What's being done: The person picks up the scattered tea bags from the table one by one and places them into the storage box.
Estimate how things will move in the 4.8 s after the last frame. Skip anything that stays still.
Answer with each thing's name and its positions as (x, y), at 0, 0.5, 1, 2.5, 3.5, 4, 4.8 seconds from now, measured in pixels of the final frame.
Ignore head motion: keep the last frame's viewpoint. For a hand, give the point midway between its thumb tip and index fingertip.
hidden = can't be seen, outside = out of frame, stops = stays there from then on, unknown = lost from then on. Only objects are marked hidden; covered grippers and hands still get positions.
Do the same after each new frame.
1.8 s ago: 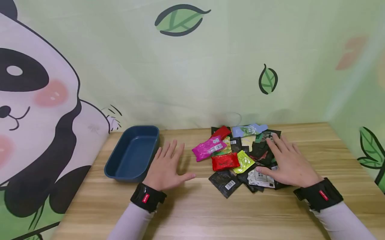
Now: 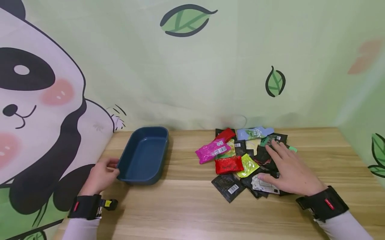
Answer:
dark blue storage box: (144, 155) (162, 172) (173, 179) (223, 203) (219, 203) (222, 202) (223, 202)
shiny red tea packet: (229, 165) (229, 165) (224, 165) (224, 165) (221, 171) stops
left hand: (123, 161) (139, 178) (157, 165) (198, 169) (196, 169) (196, 178) (197, 174)
right hand: (255, 158) (227, 162) (221, 162) (218, 162) (215, 167) stops

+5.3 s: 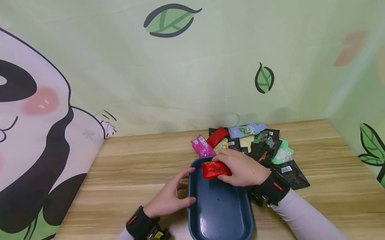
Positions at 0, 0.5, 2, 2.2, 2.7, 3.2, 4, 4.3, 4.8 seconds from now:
shiny red tea packet: (216, 170) (215, 171) (210, 177) stops
pink tea packet: (203, 146) (203, 146) (196, 145) (197, 147) (203, 138) (215, 167) (214, 199) (210, 199) (211, 200)
right hand: (211, 166) (209, 167) (194, 145) (196, 145) (197, 138) (206, 164) (205, 195) stops

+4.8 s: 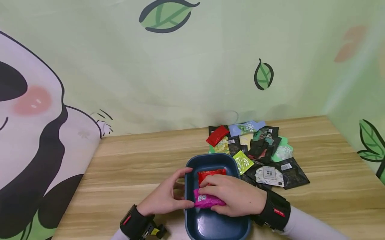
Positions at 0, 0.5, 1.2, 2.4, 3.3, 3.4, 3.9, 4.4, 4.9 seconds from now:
light blue LeTea pouch: (247, 127) (247, 127) (247, 127) (247, 133) (255, 130) (253, 131) (230, 170) (214, 220) (213, 224)
right hand: (202, 196) (205, 187) (230, 145) (240, 134) (246, 132) (244, 133) (222, 170) (206, 214) (205, 216)

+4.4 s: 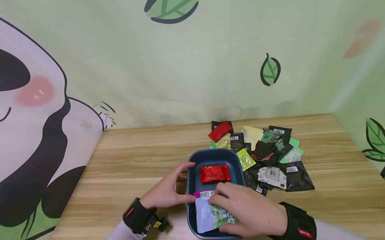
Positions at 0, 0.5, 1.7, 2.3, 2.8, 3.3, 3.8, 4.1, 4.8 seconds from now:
light green LeTea pouch: (292, 153) (292, 153) (292, 153) (292, 153) (292, 153) (292, 153) (299, 151) (296, 152) (303, 141)
right hand: (209, 209) (207, 211) (218, 191) (250, 157) (272, 154) (279, 150) (279, 146) (277, 147) (290, 137)

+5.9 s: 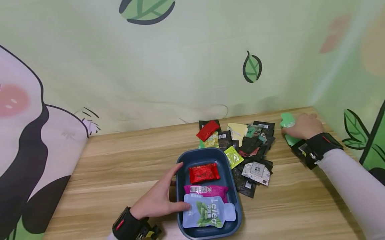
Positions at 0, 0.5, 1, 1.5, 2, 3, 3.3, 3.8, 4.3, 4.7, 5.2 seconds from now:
light green LeTea pouch: (290, 129) (274, 117) (210, 148) (194, 168) (199, 173) stops
black tea sachet with barcode: (304, 153) (304, 153) (304, 153) (304, 153) (304, 153) (302, 153) (307, 151) (306, 151) (294, 144) (248, 144) (213, 160)
right hand: (281, 128) (262, 115) (207, 146) (192, 162) (198, 161) (281, 143) (293, 145) (295, 146) (282, 141) (240, 139) (205, 156)

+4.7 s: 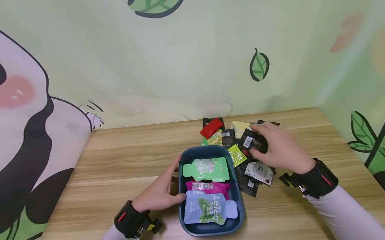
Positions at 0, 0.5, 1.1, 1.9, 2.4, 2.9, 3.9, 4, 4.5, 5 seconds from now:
black tea sachet with barcode: (253, 143) (217, 158) (213, 164) (214, 168) stops
black and teal tea sachet: (259, 131) (259, 131) (259, 131) (259, 131) (259, 131) (255, 135) (258, 136) (258, 135) (254, 130) (228, 147)
right hand: (244, 137) (209, 153) (206, 163) (222, 141) (241, 131) (243, 133) (252, 137) (253, 136) (246, 134) (222, 150)

